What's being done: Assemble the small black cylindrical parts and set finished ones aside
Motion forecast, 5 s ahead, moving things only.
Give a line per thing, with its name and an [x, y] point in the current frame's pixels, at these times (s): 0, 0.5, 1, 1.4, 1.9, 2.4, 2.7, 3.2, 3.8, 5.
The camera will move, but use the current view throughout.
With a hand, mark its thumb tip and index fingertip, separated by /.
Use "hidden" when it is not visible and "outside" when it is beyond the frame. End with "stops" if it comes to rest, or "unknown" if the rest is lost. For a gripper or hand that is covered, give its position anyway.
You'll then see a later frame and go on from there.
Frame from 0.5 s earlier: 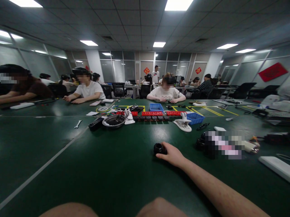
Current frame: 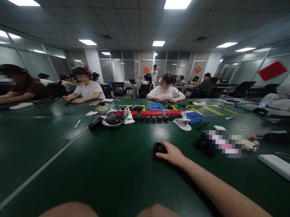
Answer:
right hand: [157, 154]/[161, 149] [158, 155]/[160, 146] [160, 158]/[156, 145] [160, 156]/[159, 149] [156, 156]/[158, 143] [160, 157]/[157, 151] [160, 158]/[159, 151] [156, 153]/[159, 146] [162, 157]/[157, 151] [161, 155]/[155, 149]

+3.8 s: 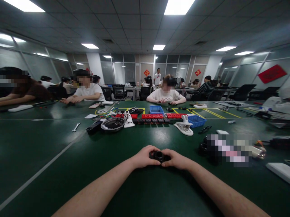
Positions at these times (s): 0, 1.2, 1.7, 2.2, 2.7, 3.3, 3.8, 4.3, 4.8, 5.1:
right hand: [163, 165]/[158, 158] [162, 163]/[156, 156] [159, 164]/[163, 157] [159, 167]/[157, 150] [163, 164]/[156, 154] [157, 165]/[159, 155] [164, 166]/[157, 157] [161, 167]/[162, 159] [162, 166]/[157, 157] [163, 164]/[158, 158]

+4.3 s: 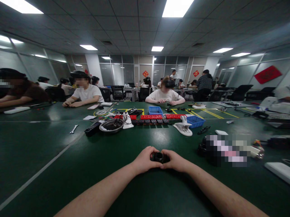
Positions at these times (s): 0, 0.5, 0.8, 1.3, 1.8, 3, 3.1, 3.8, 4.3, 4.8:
left hand: [162, 167]/[159, 156] [160, 165]/[159, 154] [160, 165]/[160, 153] [161, 166]/[159, 155] [161, 163]/[158, 154] [161, 163]/[156, 154] [161, 162]/[157, 153] [160, 162]/[159, 150] [160, 161]/[159, 151] [158, 159]/[156, 149]
right hand: [161, 168]/[161, 160] [161, 167]/[156, 159] [162, 166]/[157, 159] [162, 166]/[159, 161] [157, 168]/[158, 156] [156, 164]/[162, 158] [156, 166]/[161, 158] [161, 165]/[155, 155] [161, 162]/[157, 157] [154, 163]/[157, 153]

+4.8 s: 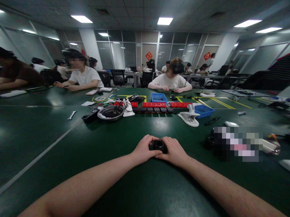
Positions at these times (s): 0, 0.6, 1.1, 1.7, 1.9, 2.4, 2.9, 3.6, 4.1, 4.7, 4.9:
right hand: [156, 156]/[160, 145] [164, 158]/[159, 149] [157, 157]/[162, 149] [163, 156]/[158, 149] [162, 156]/[158, 149] [157, 157]/[162, 149] [164, 158]/[159, 151] [158, 159]/[161, 149] [162, 161]/[157, 148] stops

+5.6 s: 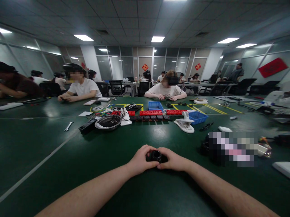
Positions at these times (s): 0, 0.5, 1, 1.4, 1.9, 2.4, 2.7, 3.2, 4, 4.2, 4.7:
right hand: [158, 169]/[153, 156] [162, 166]/[156, 160] [155, 167]/[160, 159] [157, 171]/[153, 154] [161, 166]/[155, 159] [157, 169]/[159, 159] [153, 167]/[157, 156] [159, 166]/[156, 159] [153, 165]/[159, 158] [154, 170]/[154, 154] [160, 168]/[155, 159]

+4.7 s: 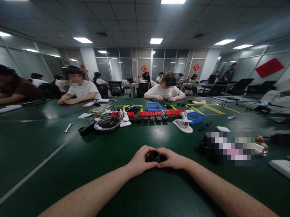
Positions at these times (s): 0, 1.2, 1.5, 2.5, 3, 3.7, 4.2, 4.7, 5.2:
black threaded cylindrical fitting: [154, 156] [154, 155] [153, 159] [149, 153] [102, 146] [77, 148] stops
black ring nut: [158, 158] [158, 157] [157, 157] [162, 149] [161, 150] [161, 151] [155, 157] [98, 146] [71, 137]
left hand: [158, 165]/[157, 153] [158, 166]/[157, 149] [158, 168]/[153, 159] [155, 160]/[150, 152] [108, 148]/[101, 145] [107, 153]/[98, 138] [160, 163]/[161, 151] [102, 148]/[103, 141] [81, 138]/[75, 132]
right hand: [158, 168]/[153, 159] [160, 163]/[152, 149] [154, 167]/[152, 150] [159, 156]/[158, 144] [159, 156]/[158, 147] [158, 157]/[158, 144] [163, 146]/[163, 135] [160, 150]/[157, 141] [159, 148]/[157, 145]

